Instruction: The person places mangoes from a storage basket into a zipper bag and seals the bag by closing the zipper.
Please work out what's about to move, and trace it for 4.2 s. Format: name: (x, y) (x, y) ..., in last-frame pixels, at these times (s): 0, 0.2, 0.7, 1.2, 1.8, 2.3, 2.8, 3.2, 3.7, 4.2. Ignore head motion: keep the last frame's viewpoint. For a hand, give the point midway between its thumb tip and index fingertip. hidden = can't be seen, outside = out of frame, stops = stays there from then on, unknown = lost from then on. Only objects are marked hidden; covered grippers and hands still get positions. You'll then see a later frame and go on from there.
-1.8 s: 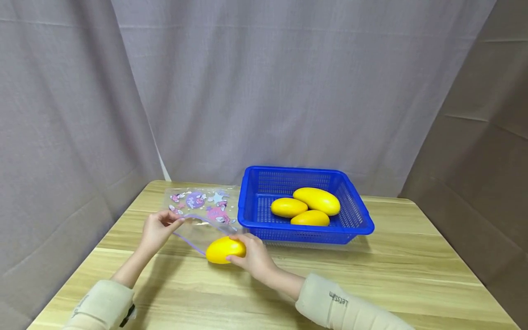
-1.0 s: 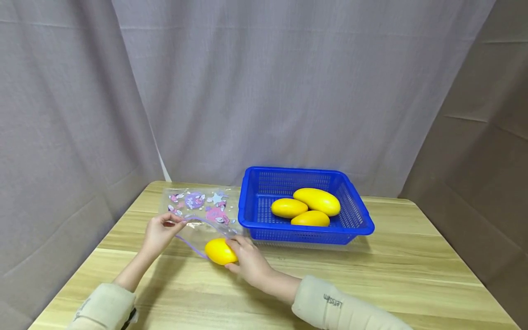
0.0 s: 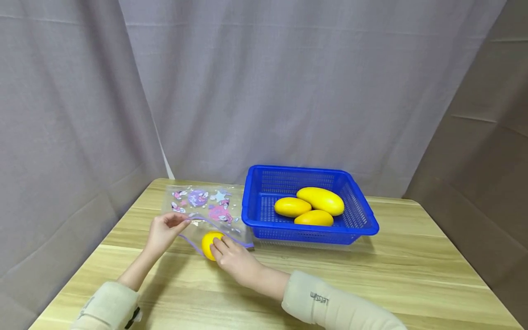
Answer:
yellow mango: (214, 246) (213, 245) (213, 239) (211, 233) (209, 226) (210, 219) stops
right hand: (227, 248) (223, 252) (219, 246) (222, 244) (217, 239) (218, 236) (218, 244) (217, 240) (224, 235) (241, 233)

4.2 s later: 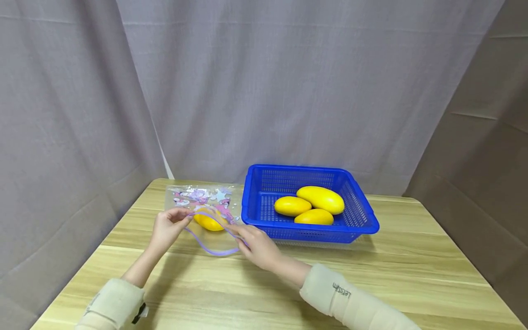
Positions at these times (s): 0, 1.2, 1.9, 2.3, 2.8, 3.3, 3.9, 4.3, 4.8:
right hand: (241, 232) (270, 229) (282, 219) (289, 216) (299, 211) (306, 209) (309, 204) (315, 205) (321, 205)

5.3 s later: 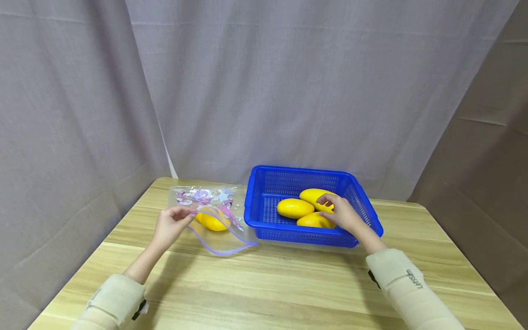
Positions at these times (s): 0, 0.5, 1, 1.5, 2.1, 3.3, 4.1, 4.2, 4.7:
right hand: (327, 208) (326, 208) (327, 213) (331, 217) (329, 219) (328, 221) (326, 217) stops

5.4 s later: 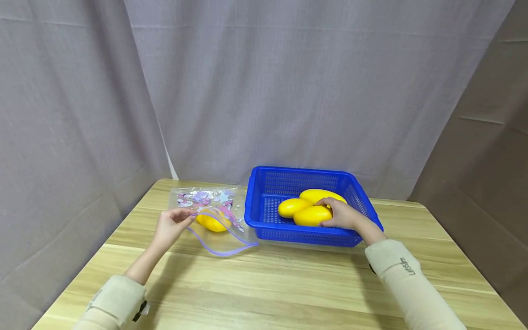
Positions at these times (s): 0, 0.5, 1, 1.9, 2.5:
yellow mango: (314, 216) (313, 214) (310, 212) (298, 210) (294, 209)
right hand: (325, 214) (324, 212) (322, 209) (311, 206) (307, 205)

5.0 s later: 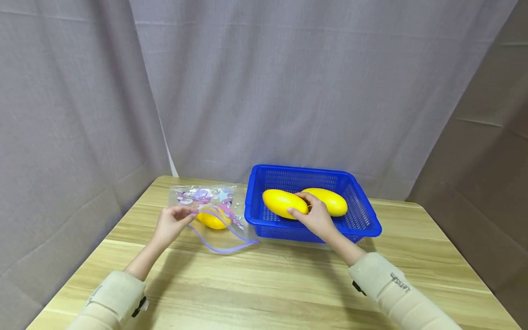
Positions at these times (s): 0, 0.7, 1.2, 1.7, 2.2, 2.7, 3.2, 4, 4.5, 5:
yellow mango: (285, 204) (282, 207) (278, 211) (271, 216) (266, 221) (258, 229) (252, 235) (248, 241) (243, 244) (242, 244)
right hand: (299, 202) (296, 205) (292, 210) (286, 214) (281, 219) (272, 226) (266, 230) (257, 237) (253, 240) (252, 244)

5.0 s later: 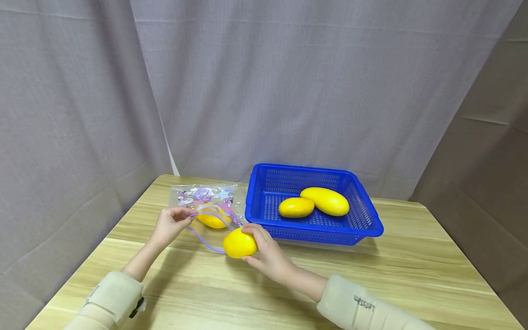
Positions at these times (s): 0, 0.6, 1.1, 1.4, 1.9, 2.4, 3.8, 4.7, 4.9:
yellow mango: (242, 243) (240, 243) (237, 245) (237, 244) (232, 242) (226, 241) (230, 227) (232, 217) (233, 216)
right hand: (252, 243) (246, 246) (244, 246) (244, 245) (237, 245) (233, 244) (229, 244) stops

